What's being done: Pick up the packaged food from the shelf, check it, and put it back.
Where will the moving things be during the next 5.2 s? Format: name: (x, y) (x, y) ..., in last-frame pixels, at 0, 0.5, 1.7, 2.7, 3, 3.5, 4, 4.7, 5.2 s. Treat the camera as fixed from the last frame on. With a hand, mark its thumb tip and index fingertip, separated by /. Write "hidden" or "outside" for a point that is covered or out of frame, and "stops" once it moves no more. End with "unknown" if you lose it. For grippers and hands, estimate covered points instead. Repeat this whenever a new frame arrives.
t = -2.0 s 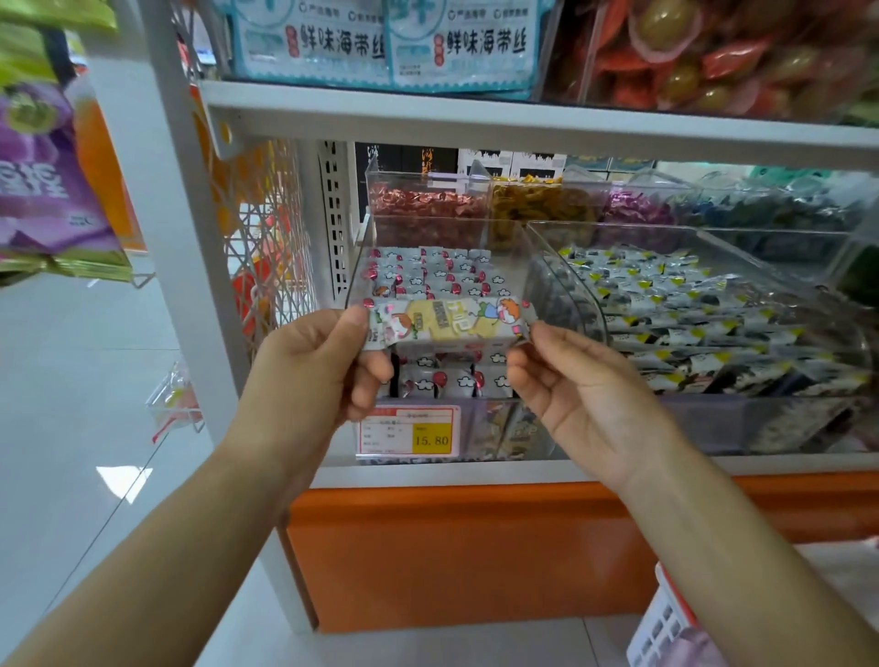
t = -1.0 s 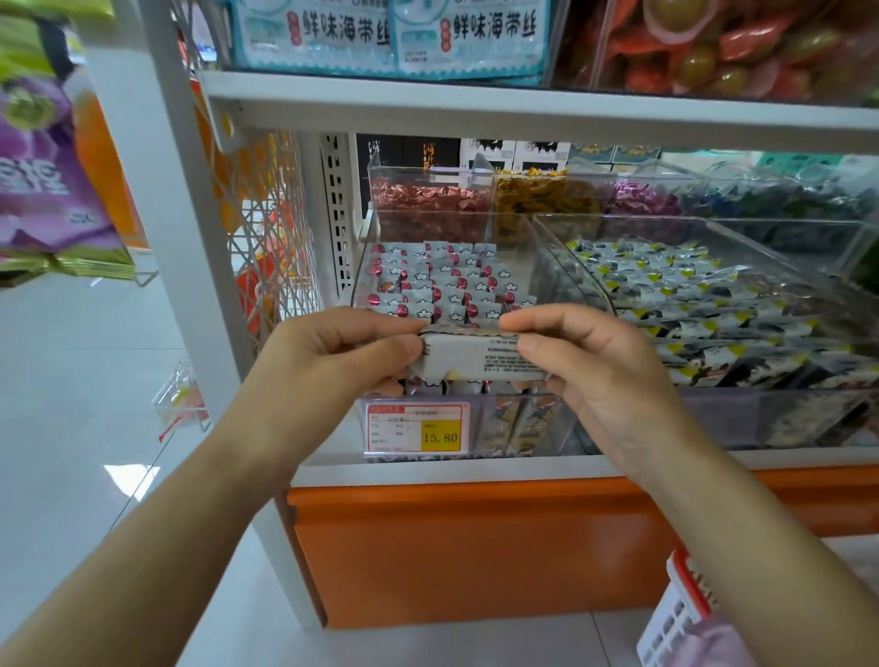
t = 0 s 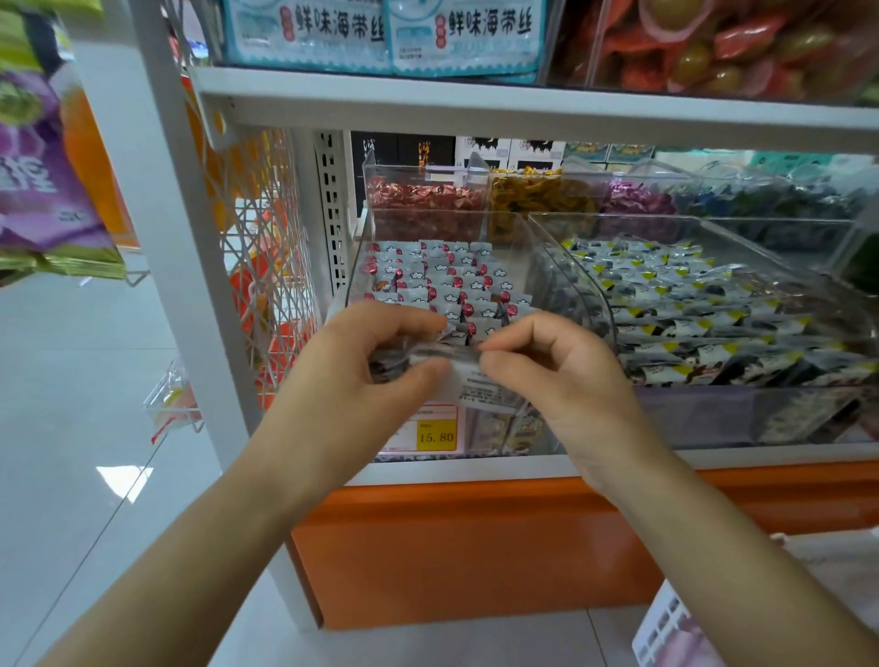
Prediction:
small yellow and white cartoon snack packet: (460, 377) (462, 382) (447, 239) (379, 259) (394, 235) (458, 308) (453, 311) (464, 305) (443, 323)
left hand: (444, 355)/(452, 313) (426, 332)/(457, 341) (397, 302)/(364, 232) (408, 325)/(356, 249) (400, 314)/(352, 246) (394, 296)/(404, 328) (371, 296)/(381, 361) (409, 315)/(427, 309) (401, 317)/(415, 317)
right hand: (469, 359)/(477, 359) (489, 355)/(485, 360) (464, 225)/(478, 207) (379, 262)/(385, 264) (409, 193)/(409, 199) (531, 294)/(519, 297) (538, 314)/(530, 309) (550, 301)/(535, 296) (519, 323)/(500, 314)

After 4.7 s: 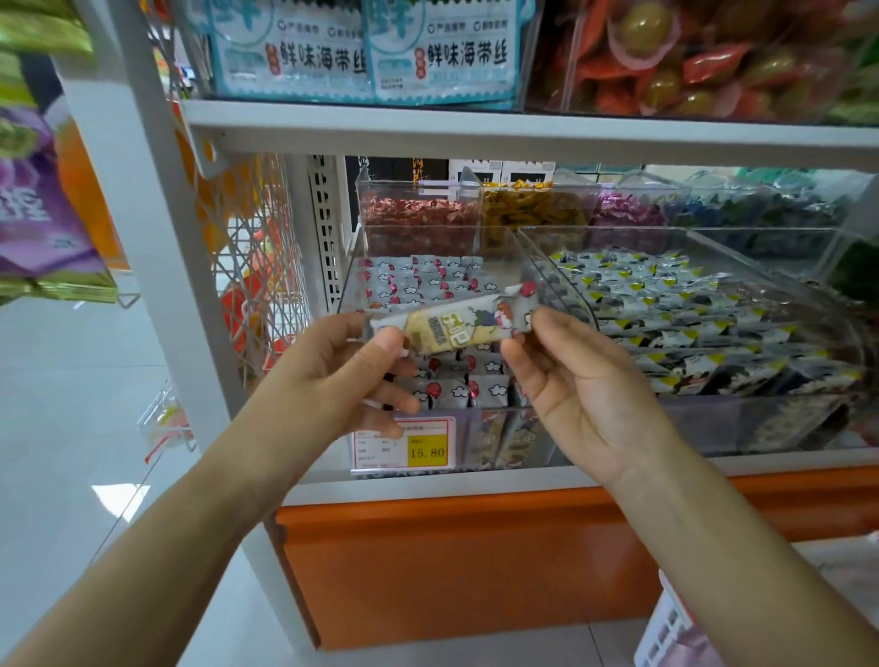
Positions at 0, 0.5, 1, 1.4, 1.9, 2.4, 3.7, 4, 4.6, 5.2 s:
small yellow and white cartoon snack packet: (450, 323) (430, 341) (444, 359) (453, 383) (444, 397) (452, 391) (372, 272) (371, 270) (405, 252) (426, 318)
left hand: (395, 335)/(415, 326) (389, 336)/(403, 335) (401, 346)/(408, 317) (435, 372)/(428, 360) (405, 377)/(419, 394) (411, 381)/(428, 355) (401, 345)/(347, 266) (402, 347)/(348, 264) (362, 289)/(331, 238) (341, 287)/(357, 354)
right hand: (534, 318)/(519, 313) (503, 340)/(484, 332) (487, 348)/(475, 314) (477, 345)/(472, 354) (468, 354)/(463, 366) (491, 354)/(475, 378) (362, 298)/(376, 313) (369, 277)/(374, 277) (462, 212)/(462, 219) (506, 328)/(486, 319)

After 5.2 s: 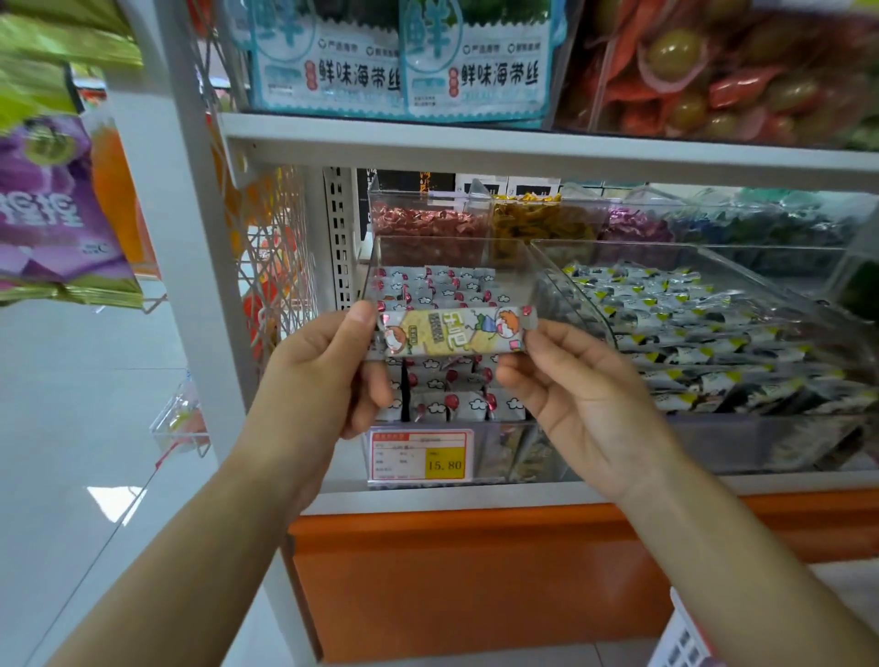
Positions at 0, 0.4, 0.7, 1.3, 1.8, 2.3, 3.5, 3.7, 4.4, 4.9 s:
small yellow and white cartoon snack packet: (450, 331) (470, 346) (469, 351) (484, 378) (466, 376) (473, 382) (406, 265) (390, 285) (396, 263) (489, 327)
left hand: (368, 298)/(382, 365) (401, 337)/(435, 343) (424, 342)/(434, 301) (441, 369)/(465, 335) (409, 335)/(412, 360) (453, 364)/(459, 340) (414, 339)/(373, 271) (417, 339)/(375, 267) (418, 337)/(376, 264) (424, 330)/(420, 324)
right hand: (531, 343)/(510, 333) (541, 319)/(527, 335) (518, 342)/(499, 317) (514, 335)/(519, 367) (504, 342)/(505, 365) (511, 354)/(496, 370) (395, 254)/(406, 237) (378, 287)/(389, 277) (396, 237)/(403, 241) (549, 307)/(540, 316)

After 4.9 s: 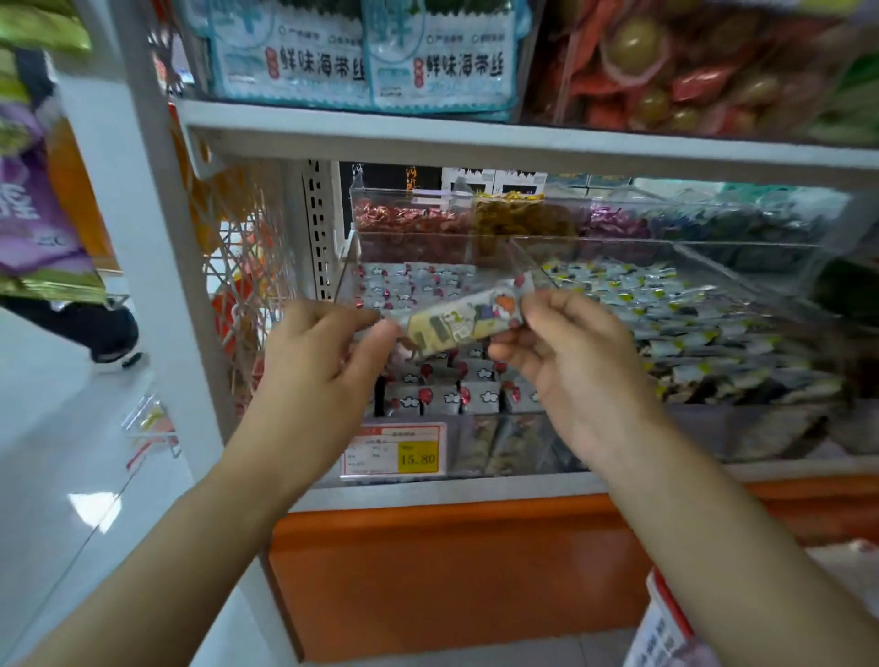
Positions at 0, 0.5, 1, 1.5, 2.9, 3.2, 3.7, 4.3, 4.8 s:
small yellow and white cartoon snack packet: (460, 319) (462, 329) (471, 344) (472, 379) (446, 336) (498, 253) (450, 238) (384, 252) (375, 280)
left hand: (391, 321)/(392, 316) (380, 307)/(392, 369) (407, 345)/(434, 306) (438, 374)/(447, 342) (393, 325)/(421, 329) (445, 286)/(413, 256) (447, 280)/(396, 280) (409, 312)/(375, 264) (393, 329)/(367, 273)
right hand: (520, 299)/(511, 308) (542, 336)/(517, 327) (524, 342)/(519, 319) (510, 342)/(507, 365) (480, 348)/(480, 301) (511, 240)/(516, 243) (451, 213)/(469, 214) (362, 265)/(379, 250) (373, 251)/(365, 266)

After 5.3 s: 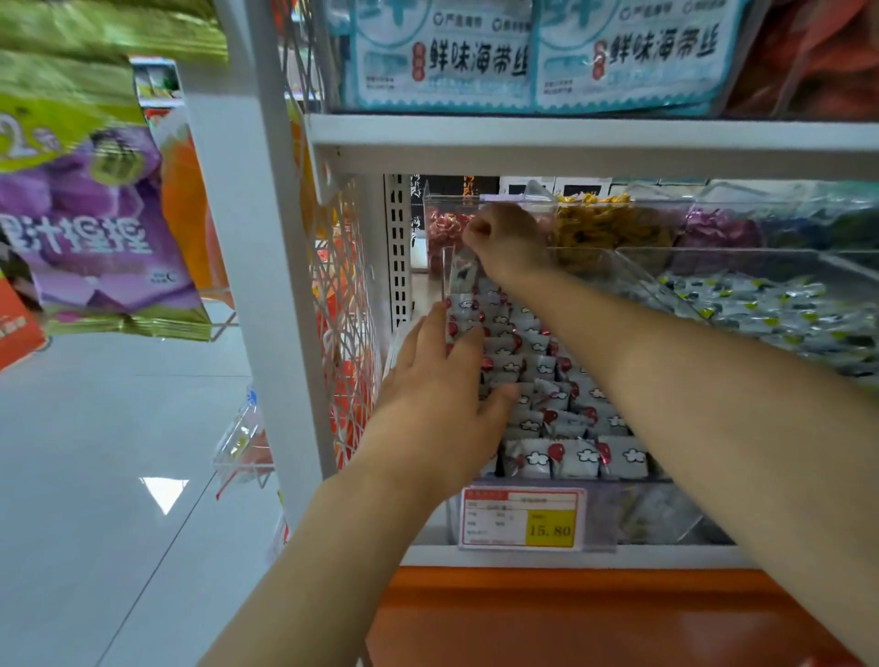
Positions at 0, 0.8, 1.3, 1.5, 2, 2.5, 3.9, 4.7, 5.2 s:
small yellow and white cartoon snack packet: (464, 272) (823, 498) (739, 479) (738, 479) (770, 541) (767, 620) (745, 559) (757, 537) (728, 309)
left hand: (514, 374)/(479, 309) (515, 370)/(522, 398) (493, 364)/(519, 395) (531, 378)/(550, 368) (583, 452)/(589, 390) (581, 446)/(537, 516) (540, 427)/(548, 452) (560, 411)/(587, 419) (546, 288)/(556, 284)
right hand: (466, 228)/(469, 244) (700, 366)/(692, 365) (681, 390)/(638, 366) (646, 400)/(652, 378) (655, 391)/(657, 421) (655, 405)/(634, 432) (658, 448)/(637, 440) (652, 388)/(622, 406) (647, 283)/(656, 262)

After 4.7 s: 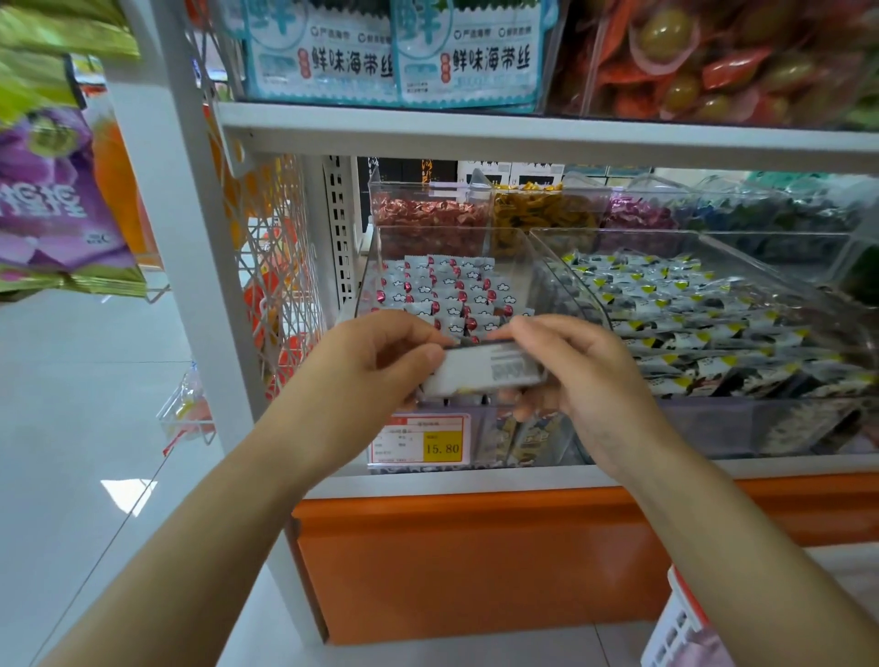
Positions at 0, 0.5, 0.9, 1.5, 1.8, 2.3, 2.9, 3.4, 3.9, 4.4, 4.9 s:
small yellow and white cartoon snack packet: (477, 369) (513, 249) (497, 204) (403, 219) (387, 245) (383, 249) (382, 261) hidden hidden hidden hidden
small yellow and white cartoon snack packet: hidden hidden hidden hidden hidden (428, 394) (428, 394) (428, 394) (440, 352) (487, 317) (485, 310)
left hand: (436, 343)/(455, 348) (438, 252)/(452, 250) (465, 271)/(413, 261) (458, 281)/(436, 273) (451, 297)/(415, 268) (429, 320)/(402, 274) (434, 314)/(414, 276) (404, 372)/(402, 315) (405, 342)/(398, 294) (435, 307)/(442, 315) (405, 292)/(429, 337)
right hand: (502, 322)/(484, 338) (520, 248)/(530, 232) (487, 204)/(509, 183) (403, 218)/(416, 200) (392, 251)/(386, 240) (393, 253)/(394, 241) (417, 222)/(405, 230) (435, 364)/(421, 363) (467, 299)/(460, 305) (549, 302)/(539, 311) (562, 297)/(543, 302)

